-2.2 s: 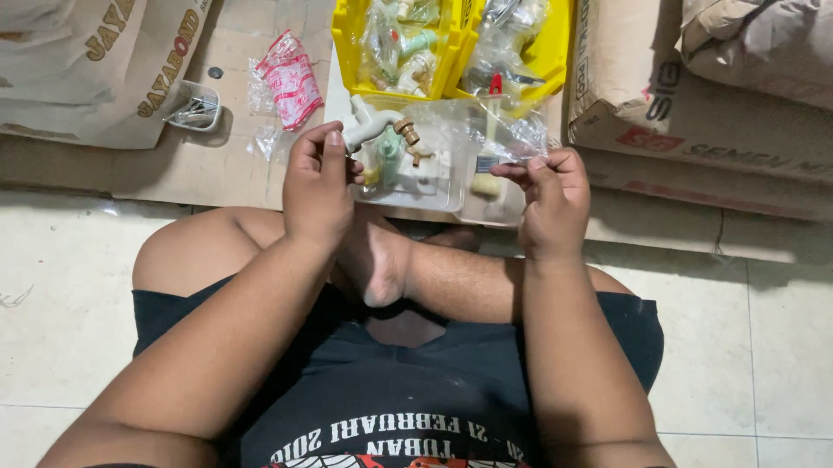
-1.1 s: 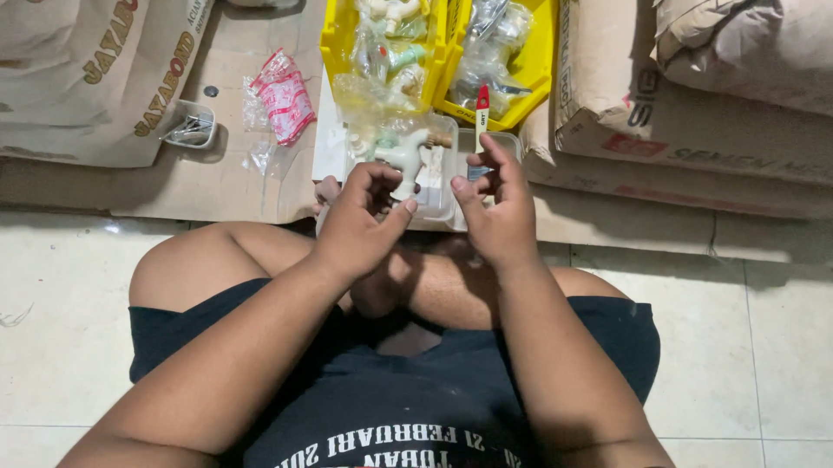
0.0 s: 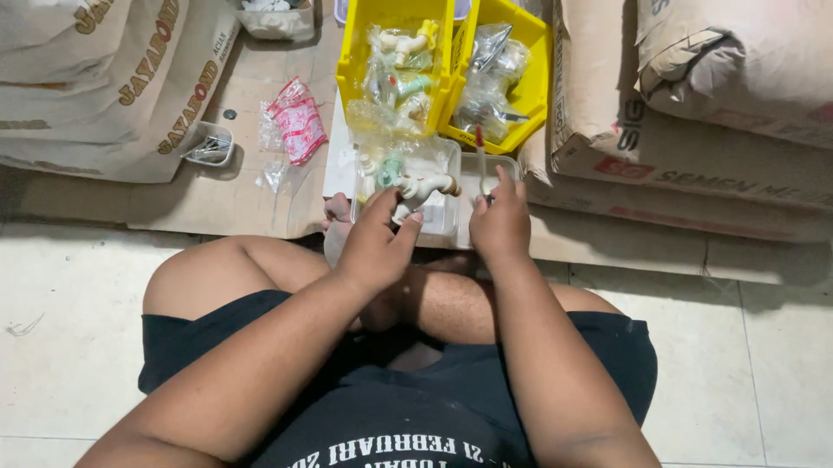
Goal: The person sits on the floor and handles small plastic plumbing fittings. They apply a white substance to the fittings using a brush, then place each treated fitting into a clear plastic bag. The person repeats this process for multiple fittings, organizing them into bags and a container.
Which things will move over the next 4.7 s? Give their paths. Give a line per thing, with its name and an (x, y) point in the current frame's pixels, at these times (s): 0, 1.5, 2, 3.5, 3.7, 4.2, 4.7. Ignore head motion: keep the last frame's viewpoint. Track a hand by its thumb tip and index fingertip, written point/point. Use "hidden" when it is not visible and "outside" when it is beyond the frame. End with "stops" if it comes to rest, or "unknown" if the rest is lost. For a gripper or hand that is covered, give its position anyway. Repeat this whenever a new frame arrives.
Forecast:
white plastic faucet with brass nozzle: (419, 190) (425, 189) (422, 202) (424, 193) stops
cream paintbrush with red tip: (483, 175) (532, 225) (528, 231) (569, 227) (559, 245) (567, 239) (562, 257)
left hand: (418, 214)/(414, 192) (425, 201)/(428, 175) (446, 202)/(437, 202) (425, 188)/(427, 191) (420, 190)/(422, 198) (428, 193)/(426, 199) (434, 192)/(431, 196)
right hand: (482, 202)/(500, 169) (497, 204)/(514, 200) (488, 209)/(509, 201) (500, 216)/(537, 208) (482, 228)/(515, 227) (495, 218)/(523, 222) (486, 226)/(518, 235)

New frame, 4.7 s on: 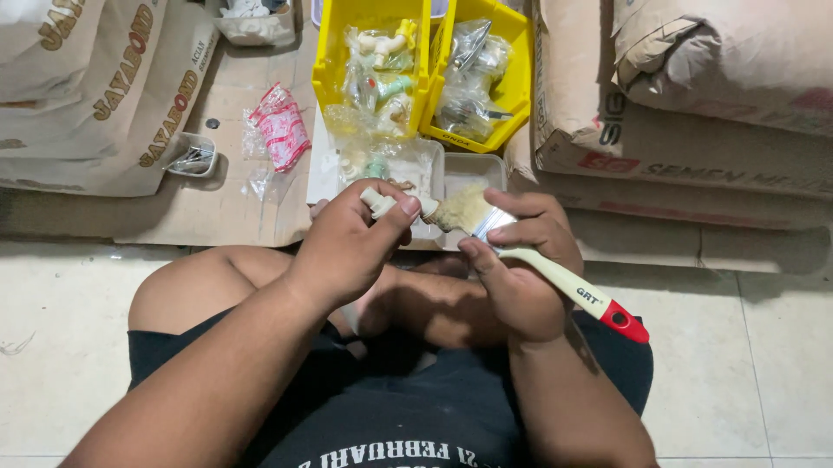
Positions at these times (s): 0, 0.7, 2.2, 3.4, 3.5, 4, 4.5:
white plastic faucet with brass nozzle: (406, 204) (394, 204) (428, 227) (405, 211) (406, 215) (399, 218) (385, 216)
cream paintbrush with red tip: (540, 264) (495, 299) (530, 277) (496, 281) (512, 269) (487, 281) (446, 309)
left hand: (409, 202)/(409, 205) (401, 202)/(401, 207) (429, 235)/(436, 207) (390, 214)/(401, 199) (391, 217)/(402, 203) (367, 224)/(394, 213) (360, 221)/(378, 206)
right hand: (461, 236)/(495, 243) (434, 259)/(456, 267) (461, 233)/(492, 251) (421, 253)/(451, 260) (441, 233)/(468, 245) (412, 256)/(442, 263) (379, 281)/(403, 281)

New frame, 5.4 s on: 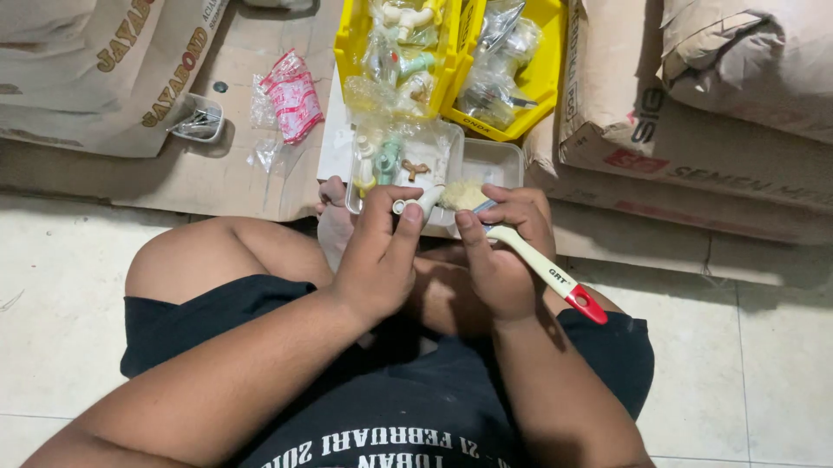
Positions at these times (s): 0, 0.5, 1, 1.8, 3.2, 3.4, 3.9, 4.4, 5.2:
cream paintbrush with red tip: (527, 254) (536, 244) (514, 279) (537, 250) (533, 248) (539, 238) (545, 227) (548, 224) (539, 239)
left hand: (409, 203)/(417, 189) (411, 206)/(419, 192) (412, 202)/(420, 195) (414, 199)/(419, 189) (424, 203)/(423, 191) (432, 205)/(427, 190) (441, 214)/(428, 195) (430, 224)/(429, 197) (418, 221)/(428, 197)
right hand: (462, 211)/(485, 222) (470, 204)/(494, 215) (442, 242)/(472, 249) (471, 209)/(496, 220) (463, 216)/(489, 223) (478, 201)/(499, 210) (487, 195)/(504, 207) (489, 194)/(506, 204) (472, 211)/(492, 221)

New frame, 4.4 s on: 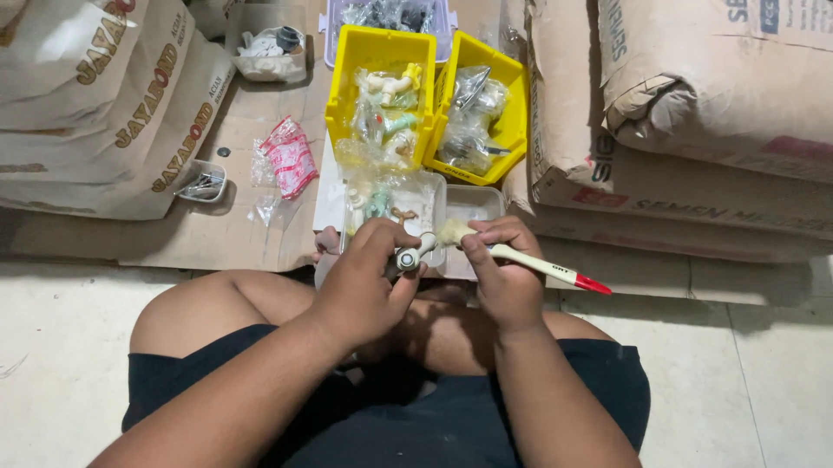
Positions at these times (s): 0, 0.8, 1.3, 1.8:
cream paintbrush with red tip: (525, 260) (516, 274) (529, 263) (528, 282)
right hand: (468, 236)/(485, 243) (453, 253)/(472, 260) (468, 237)/(486, 245) (465, 250)/(486, 260)

